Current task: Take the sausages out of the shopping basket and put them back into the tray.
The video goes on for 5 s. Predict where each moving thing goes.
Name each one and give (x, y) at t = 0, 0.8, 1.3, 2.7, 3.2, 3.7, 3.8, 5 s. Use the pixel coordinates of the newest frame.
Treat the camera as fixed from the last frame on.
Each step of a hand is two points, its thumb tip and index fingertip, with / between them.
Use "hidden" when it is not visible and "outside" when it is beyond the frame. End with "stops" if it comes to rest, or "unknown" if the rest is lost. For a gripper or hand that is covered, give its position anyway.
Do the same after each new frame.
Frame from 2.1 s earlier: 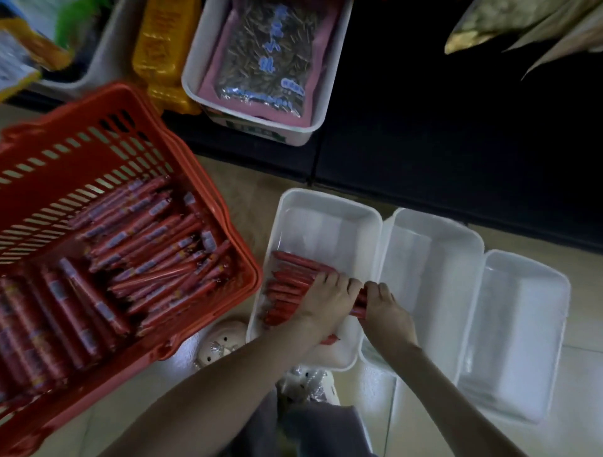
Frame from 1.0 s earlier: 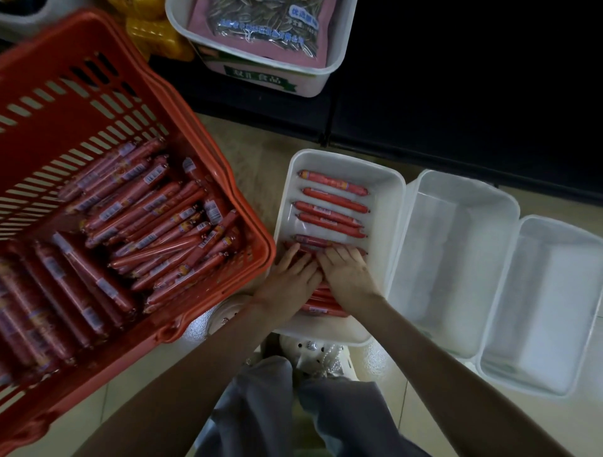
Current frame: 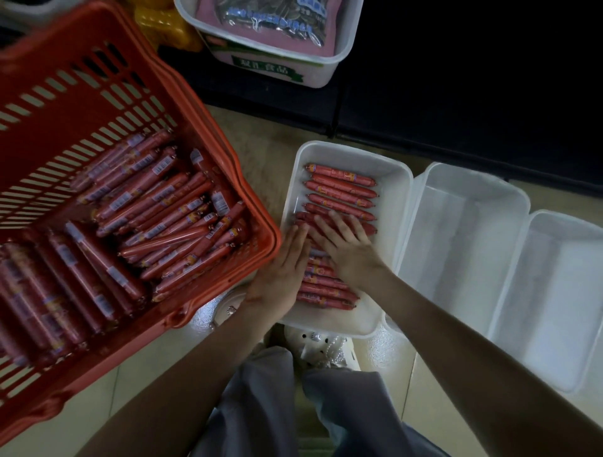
bunch of thin red sausages: (334, 215) (337, 188) stops
bunch of thin red sausages: (162, 212) (162, 212) (159, 212) (329, 238) (328, 238) (304, 218) (304, 218) hidden
bunch of thin red sausages: hidden hidden hidden (183, 225) (183, 225) (183, 225) (183, 225) (161, 231)
left hand: (298, 268)/(304, 235) (126, 252)/(82, 194) (157, 241)/(136, 203) (313, 256)/(319, 241) (316, 266)/(320, 238) (345, 267)/(352, 237) (299, 249)/(316, 219) (163, 259)/(133, 226)
right hand: (332, 254)/(313, 223) (154, 226)/(79, 177) (168, 225)/(142, 192) (340, 270)/(340, 235) (321, 291)/(338, 240) (314, 226)/(331, 181) (307, 206)/(325, 159) (181, 236)/(146, 207)

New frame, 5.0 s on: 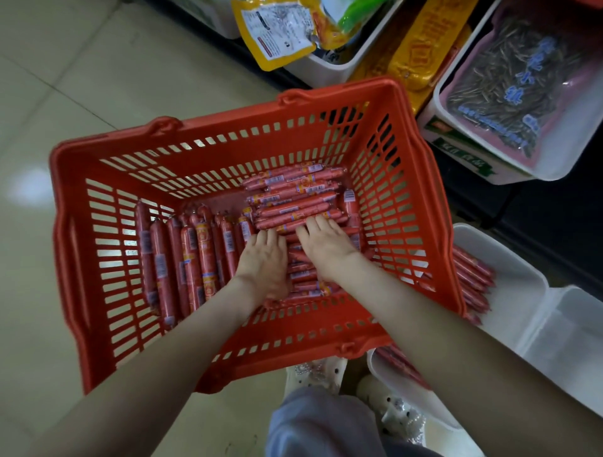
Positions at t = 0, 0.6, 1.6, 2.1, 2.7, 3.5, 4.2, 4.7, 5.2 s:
bunch of thin red sausages: (296, 247) (308, 244) (443, 325) (439, 317) (437, 309) (447, 298) hidden hidden hidden
bunch of thin red sausages: hidden hidden (298, 226) (298, 226) (298, 226) (298, 226) (298, 226) (296, 226) (310, 234)
left hand: (295, 274)/(281, 235) (292, 258)/(296, 232) (431, 330)/(439, 311) (423, 317)/(434, 298) (409, 332)/(437, 309) (479, 375)/(524, 356) (304, 255)/(306, 240) (291, 254)/(285, 217) (300, 239)/(302, 213)
right hand: (318, 260)/(299, 224) (326, 248)/(313, 226) (442, 347)/(446, 318) (436, 343)/(442, 315) (436, 358)/(448, 317) (442, 328)/(463, 286) (341, 253)/(320, 193) (311, 247)/(295, 215) (325, 235)/(314, 222)

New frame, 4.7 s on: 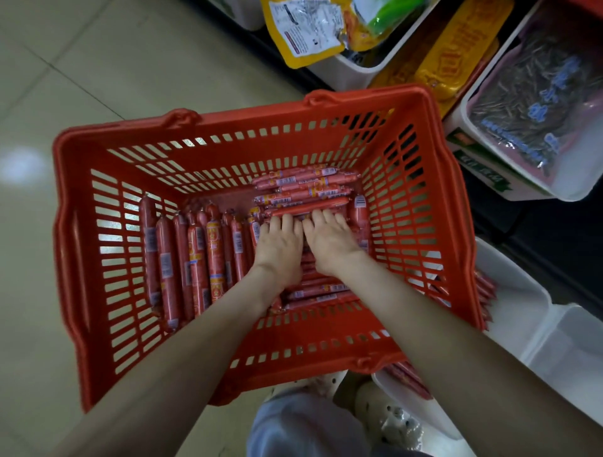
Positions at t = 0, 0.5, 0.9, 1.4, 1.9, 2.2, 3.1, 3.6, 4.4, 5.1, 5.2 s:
bunch of thin red sausages: (304, 229) (322, 240) (529, 313) (440, 330) (450, 323) hidden hidden hidden hidden hidden hidden
bunch of thin red sausages: hidden hidden (324, 263) (324, 263) (324, 263) (324, 263) (320, 263) (319, 267) (595, 354) (439, 338) (439, 344)
left hand: (299, 258)/(295, 219) (313, 244)/(316, 218) (540, 312)/(538, 298) (427, 343)/(414, 335) (475, 381)/(475, 355) (445, 320)/(450, 284) (319, 291)/(315, 249) (313, 284)/(311, 242) (564, 336)/(540, 311) (440, 337)/(425, 324) (441, 342)/(428, 332)
right hand: (319, 252)/(305, 218) (339, 242)/(328, 227) (547, 340)/(553, 312) (450, 351)/(440, 335) (448, 345)/(480, 299) (483, 288)/(534, 227) (323, 285)/(319, 250) (337, 272)/(321, 243) (585, 354)/outside (420, 380)/(445, 331) (423, 375)/(448, 336)

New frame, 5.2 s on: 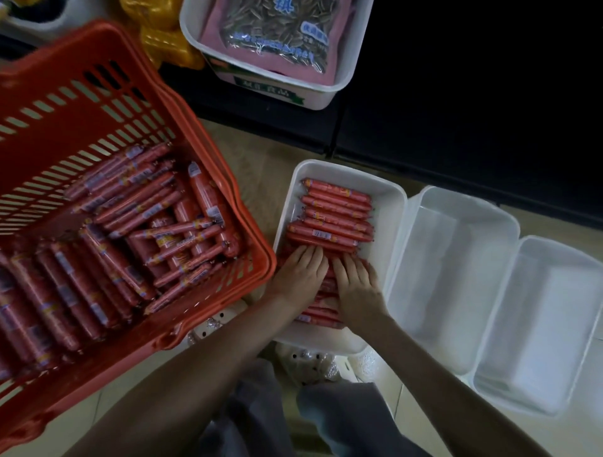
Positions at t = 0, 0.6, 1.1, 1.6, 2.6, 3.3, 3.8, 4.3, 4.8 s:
bunch of thin red sausages: (327, 275) (329, 271) (274, 278) hidden hidden hidden hidden hidden hidden
bunch of thin red sausages: (124, 186) (124, 186) (124, 186) (129, 187) (105, 198) (362, 275) (333, 236) (297, 223) hidden
left hand: (319, 274)/(316, 267) (319, 282)/(321, 250) (184, 224)/(187, 194) (148, 226)/(107, 168) (98, 221)/(85, 201) (343, 273)/(347, 267) (320, 272)/(320, 235) (309, 277)/(331, 233) (178, 278)/(167, 218)
right hand: (324, 308)/(336, 263) (329, 299)/(341, 249) (246, 195)/(246, 132) (155, 200)/(104, 149) (110, 182)/(121, 187) (363, 297)/(372, 270) (329, 252)/(346, 212) (311, 210)/(326, 152) (179, 252)/(127, 189)

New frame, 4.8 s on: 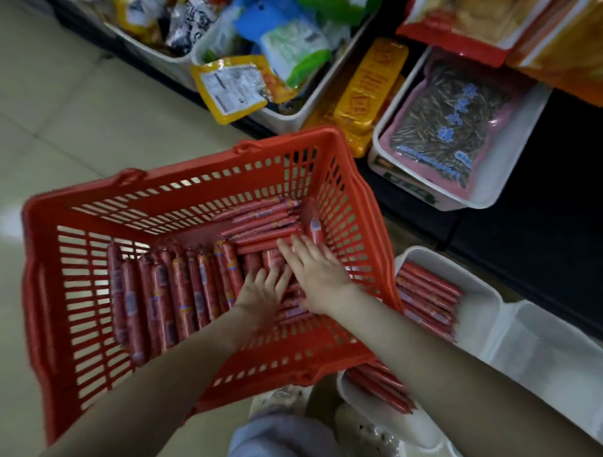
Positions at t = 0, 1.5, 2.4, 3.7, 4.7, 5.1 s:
bunch of thin red sausages: (289, 297) (261, 266) (262, 263) hidden (432, 375) (403, 355)
left hand: (278, 314)/(287, 259) (247, 274)/(250, 258) (246, 304)/(237, 297) unknown
right hand: (299, 294)/(282, 233) (272, 236)/(262, 196) (309, 232)/(307, 228) unknown

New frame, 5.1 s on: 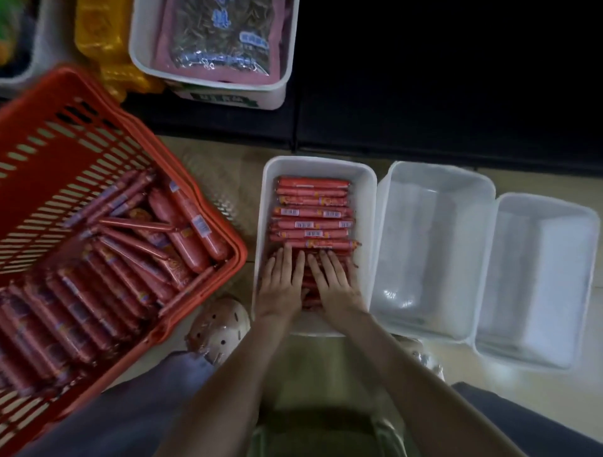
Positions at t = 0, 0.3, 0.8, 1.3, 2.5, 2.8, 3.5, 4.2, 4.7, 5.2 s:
bunch of thin red sausages: (311, 266) (314, 271) (228, 344) hidden hidden hidden hidden hidden hidden hidden
bunch of thin red sausages: (130, 232) (130, 232) (130, 232) (130, 232) (62, 241) (60, 244) (231, 172) (331, 256) (313, 260) (316, 260)
left hand: (301, 286)/(298, 260) (307, 295)/(305, 254) (173, 239)/(174, 205) (32, 294)/(5, 246) outside outside (209, 213)/(197, 201) (320, 293)/(316, 276) (287, 267)/(298, 251) (299, 268)/(300, 234)
right hand: (314, 313)/(314, 258) (315, 306)/(322, 252) (223, 246)/(231, 177) (112, 264)/(113, 209) (126, 216)/(96, 197) (118, 214)/(106, 205) (196, 160)/(180, 161) (308, 255)/(320, 223) (321, 295)/(325, 239) (318, 296)/(330, 239)

